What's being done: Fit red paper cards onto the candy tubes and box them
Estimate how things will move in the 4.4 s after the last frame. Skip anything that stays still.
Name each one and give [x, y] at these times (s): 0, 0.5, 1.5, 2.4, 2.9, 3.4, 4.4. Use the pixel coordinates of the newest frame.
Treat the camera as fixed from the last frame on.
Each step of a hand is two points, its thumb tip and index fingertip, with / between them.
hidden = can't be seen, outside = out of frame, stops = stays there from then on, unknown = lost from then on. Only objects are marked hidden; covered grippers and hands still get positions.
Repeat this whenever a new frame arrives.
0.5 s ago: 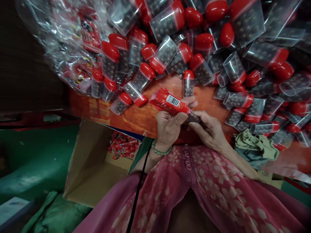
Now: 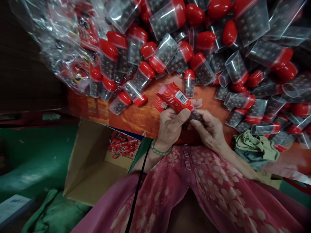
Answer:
red printed card sleeve: [176, 99] [171, 99] [186, 115] hidden hidden hidden hidden
red-capped candy tube: [189, 83] [189, 83] [189, 83] [189, 83] [189, 83] [192, 81] [184, 98]
red printed card sleeve: hidden hidden hidden [175, 110] [177, 106] [176, 108] [166, 104]
left hand: [189, 109]/[198, 107] [186, 106]/[192, 102] [193, 126]/[195, 133] [152, 124]/[145, 117] [179, 107]/[171, 96] [167, 101]/[169, 104] [167, 108]/[167, 110]
right hand: [191, 122]/[188, 117] [189, 122]/[186, 118] [184, 138]/[200, 120] [183, 115]/[179, 107] [180, 107]/[187, 95] [193, 90]/[191, 68] [182, 104]/[177, 94]

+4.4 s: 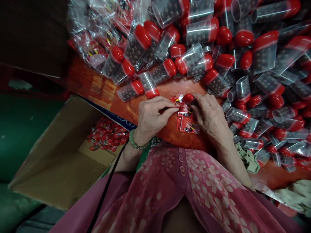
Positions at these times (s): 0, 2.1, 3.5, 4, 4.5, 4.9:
red-capped candy tube: [194, 102] [191, 112] [176, 104] [139, 133] hidden hidden
red printed card sleeve: [178, 103] [173, 104] [168, 97] [142, 134] hidden hidden
red printed card sleeve: [177, 101] [177, 101] [177, 101] [177, 101] [177, 101] [169, 107]
left hand: [178, 107]/[177, 109] [180, 108]/[185, 114] [179, 104]/[190, 109] [148, 136]/[155, 133] [115, 134]/[98, 122] [175, 108]/[174, 104]
right hand: [192, 107]/[189, 97] [190, 114]/[188, 104] [176, 115]/[185, 113] [149, 150]/[165, 137] [179, 102]/[186, 101] [178, 109]/[177, 111]

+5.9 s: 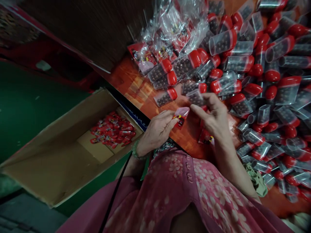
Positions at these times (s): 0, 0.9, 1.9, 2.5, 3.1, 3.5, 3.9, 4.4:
red-capped candy tube: [198, 99] [232, 121] [219, 122] [215, 121] [216, 125] [213, 127] [214, 125] [212, 127]
red printed card sleeve: [180, 116] [205, 129] [202, 131] [202, 129] [202, 130] [199, 130] [201, 129] [204, 132]
left hand: [178, 120]/[181, 122] [200, 134]/[206, 128] [207, 139]/[205, 132] [212, 129]/[206, 135] [217, 139]/[209, 130] [215, 136]/[206, 138] [214, 133]/[211, 133] [217, 127]/[212, 134]
right hand: [191, 106]/[196, 99] [229, 124]/[244, 113] [215, 122]/[224, 116] [213, 122]/[220, 116] [215, 125]/[222, 121] [211, 129]/[218, 122] [215, 127]/[221, 121] [213, 129]/[215, 122]

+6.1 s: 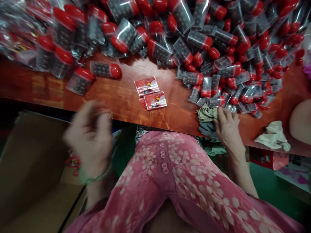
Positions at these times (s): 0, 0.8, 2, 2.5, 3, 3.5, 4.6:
red-capped candy tube: hidden hidden hidden [171, 90] [175, 92] [167, 104] [159, 102]
red printed card sleeve: [155, 100] [155, 100] [156, 101] [154, 103] [154, 108] [152, 112] [150, 112]

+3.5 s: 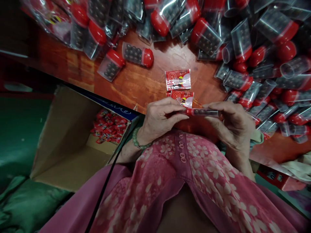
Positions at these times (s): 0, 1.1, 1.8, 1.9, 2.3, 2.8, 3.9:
red-capped candy tube: [202, 113] [191, 106] [187, 90] [183, 90] [179, 88] [180, 89] hidden
red printed card sleeve: [179, 113] [176, 112] [166, 90] [163, 87] [163, 77] [171, 84] hidden
left hand: [190, 118]/[187, 111] [187, 114]/[188, 106] [175, 96]/[173, 98] [175, 90]/[171, 95] [174, 84]/[175, 86] [182, 90]/[187, 95] [139, 132]/[137, 116]
right hand: [205, 118]/[207, 110] [195, 110]/[197, 102] [194, 90]/[196, 85] [193, 89]/[193, 85] [185, 95]/[188, 91] [179, 99]/[188, 88] [187, 109]/[184, 104]

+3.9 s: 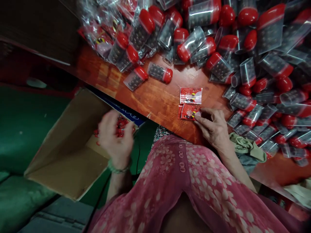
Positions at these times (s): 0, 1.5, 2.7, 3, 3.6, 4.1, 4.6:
red-capped candy tube: [160, 72] [224, 83] [211, 117] [209, 114] [204, 113] [211, 99] [197, 98]
red printed card sleeve: [190, 112] [190, 110] [191, 116] [189, 116] [192, 113] [199, 90] [185, 88]
left hand: [152, 139]/[151, 123] [196, 113]/[195, 114] [201, 123]/[197, 116] [202, 121]/[202, 117] [204, 120]/[205, 116] [200, 104]/[198, 90] [200, 97]/[198, 92]
right hand: [196, 122]/[193, 117] [223, 84]/[229, 79] [215, 118]/[218, 113] [212, 116]/[216, 106] [207, 114]/[210, 108] [219, 98]/[220, 97] [199, 102]/[203, 100]

